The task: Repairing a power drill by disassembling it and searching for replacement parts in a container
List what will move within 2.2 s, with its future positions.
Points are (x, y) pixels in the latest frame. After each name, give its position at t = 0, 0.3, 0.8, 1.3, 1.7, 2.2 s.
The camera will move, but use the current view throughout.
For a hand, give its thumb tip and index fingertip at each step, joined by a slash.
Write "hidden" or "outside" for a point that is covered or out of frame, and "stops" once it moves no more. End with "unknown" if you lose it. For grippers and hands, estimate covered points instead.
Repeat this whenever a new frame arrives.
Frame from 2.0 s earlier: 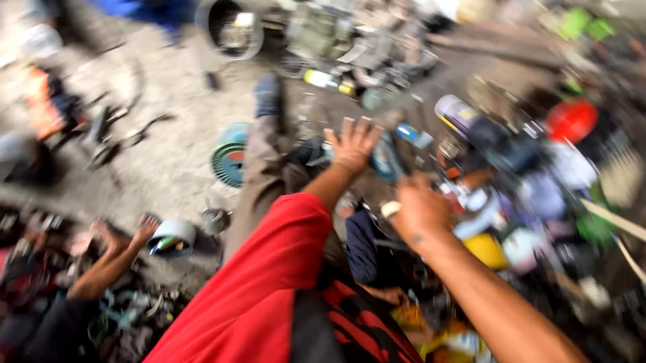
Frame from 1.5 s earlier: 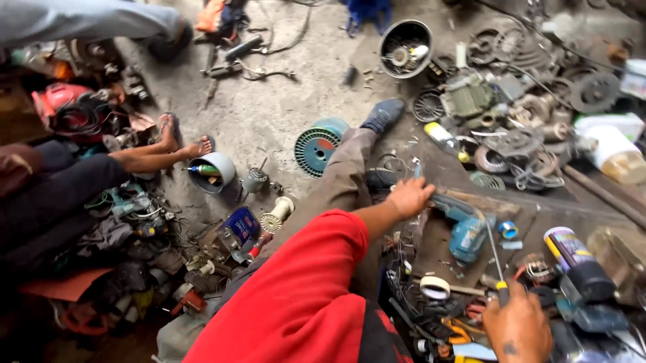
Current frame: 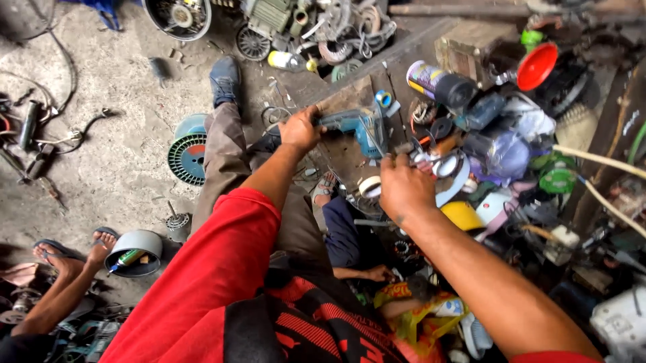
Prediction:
long screwdriver with yellow and black handle: (385, 158) (390, 166) (429, 272) (407, 285) (413, 272) (405, 246)
left hand: (324, 129)/(320, 117) (321, 132)/(317, 121) (351, 174)/(360, 169) (347, 147)/(344, 147) (336, 133)/(334, 132) (343, 135)/(331, 134)
right hand: (389, 185)/(390, 158) (389, 184)/(390, 168) (426, 287)/(434, 268) (406, 298)/(410, 281) (411, 287)/(416, 268) (403, 271)/(412, 250)

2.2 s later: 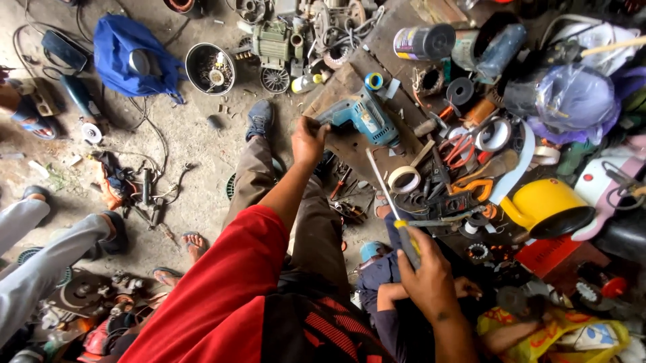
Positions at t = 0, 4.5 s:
left hand: (329, 125)/(318, 127) (209, 271)/(208, 269)

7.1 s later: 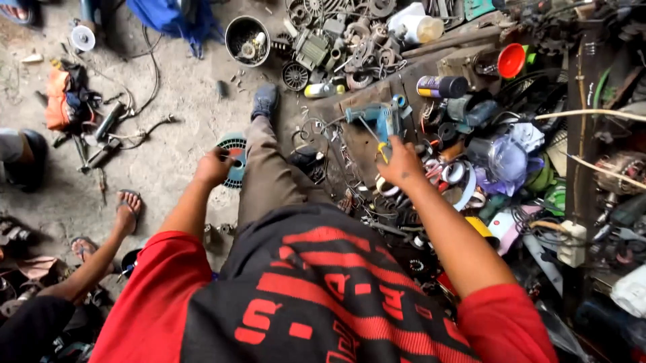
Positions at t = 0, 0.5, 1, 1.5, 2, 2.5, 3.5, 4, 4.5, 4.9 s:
teal power drill: (384, 118) (379, 98) (384, 89) (386, 85) (385, 78) (387, 83) (393, 80) (393, 80) (396, 71) (396, 81)
long screwdriver with yellow and black handle: (382, 146) (378, 123) (383, 108) (385, 111) (383, 102) (382, 124) (383, 110) (383, 112) (392, 101) (385, 111)
left hand: (234, 157)/(228, 152) (344, 112)/(341, 101) (353, 103)/(348, 93) (351, 95)/(344, 92) (355, 97)/(347, 90) (356, 100)/(347, 92) (353, 95)/(348, 92) (352, 94)/(348, 90) (357, 90)/(349, 85) (354, 98)/(349, 93)
right hand: (379, 163)/(388, 141) (381, 140)/(377, 128) (381, 123)/(393, 105) (380, 119)/(395, 111) (381, 120)/(390, 99) (381, 134)/(386, 127) (384, 115)/(385, 113) (381, 114)/(385, 115) (394, 103)/(390, 111) (386, 117)/(388, 112)

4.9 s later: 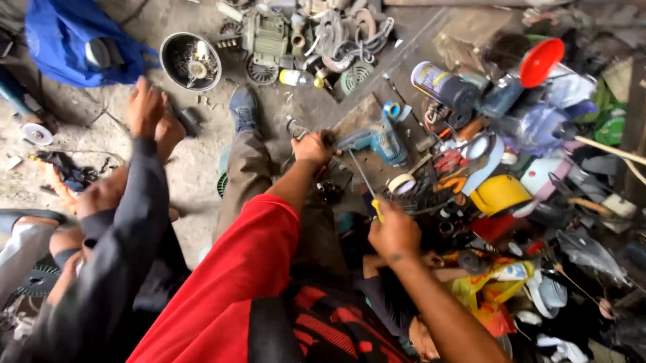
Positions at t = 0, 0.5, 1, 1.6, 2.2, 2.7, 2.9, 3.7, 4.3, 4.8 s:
left hand: (338, 151)/(332, 142) (339, 149)/(333, 139) (334, 149)/(337, 143) (339, 149)/(335, 141) (342, 147)/(338, 138) (343, 142)/(336, 135) (344, 145)/(339, 137) (345, 149)/(341, 137) (353, 155)/(356, 155) (356, 155)/(359, 154)
right hand: (378, 218)/(379, 197) (375, 221)/(379, 201) (376, 222)/(379, 199) (377, 209)/(382, 198) (386, 206)/(390, 191) (385, 213)/(385, 191) (370, 210)/(377, 199) (375, 220)/(379, 202) (377, 222)/(374, 196) (380, 213)/(382, 197)

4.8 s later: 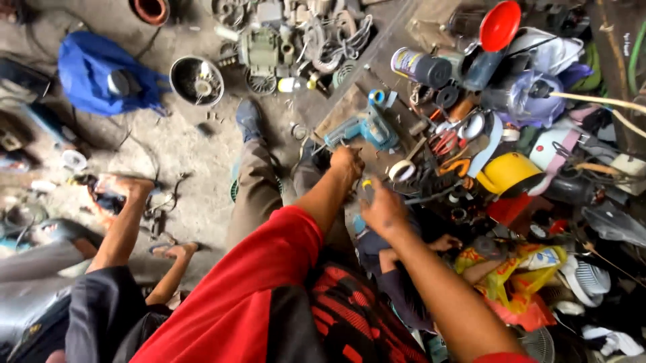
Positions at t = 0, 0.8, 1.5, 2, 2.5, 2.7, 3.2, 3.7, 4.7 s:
left hand: (348, 152)/(351, 150) (350, 168)/(347, 169) (355, 153)/(357, 156) (351, 145)/(357, 147) (363, 161)/(357, 163) (363, 156)/(364, 158) (360, 148)/(359, 150) (358, 140)/(358, 145) (371, 170)/(364, 173)
right hand: (367, 197)/(369, 183) (363, 198)/(366, 185) (377, 200)/(369, 180) (368, 193)/(371, 166) (370, 187)/(376, 174) (375, 196)/(368, 175) (369, 186)/(376, 172) (374, 181)/(374, 174) (375, 186)/(379, 175)

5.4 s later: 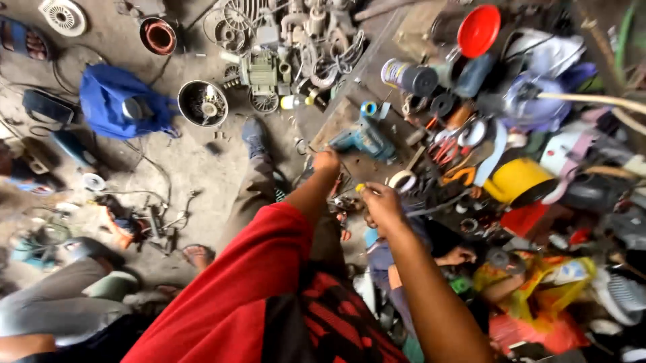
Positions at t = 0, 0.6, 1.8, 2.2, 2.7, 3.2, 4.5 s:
teal power drill: (363, 138) (369, 148) (376, 206) (330, 267) (334, 255) (365, 172) (346, 139)
long screwdriver with yellow and black handle: (360, 188) (454, 217) (443, 172) (443, 172) (443, 172) (443, 172) (401, 216)
left hand: (336, 152)/(332, 153) (342, 170)/(330, 157) (378, 196)/(363, 180) (350, 240)/(340, 244) (358, 246)/(340, 238) (378, 179)/(364, 144) (362, 151)/(333, 125)
right hand: (362, 191)/(364, 187) (453, 224)/(464, 217) (382, 258)/(392, 255) (381, 292)/(381, 277) (375, 297)/(381, 278) (435, 219)/(439, 212) (399, 229)/(401, 212)

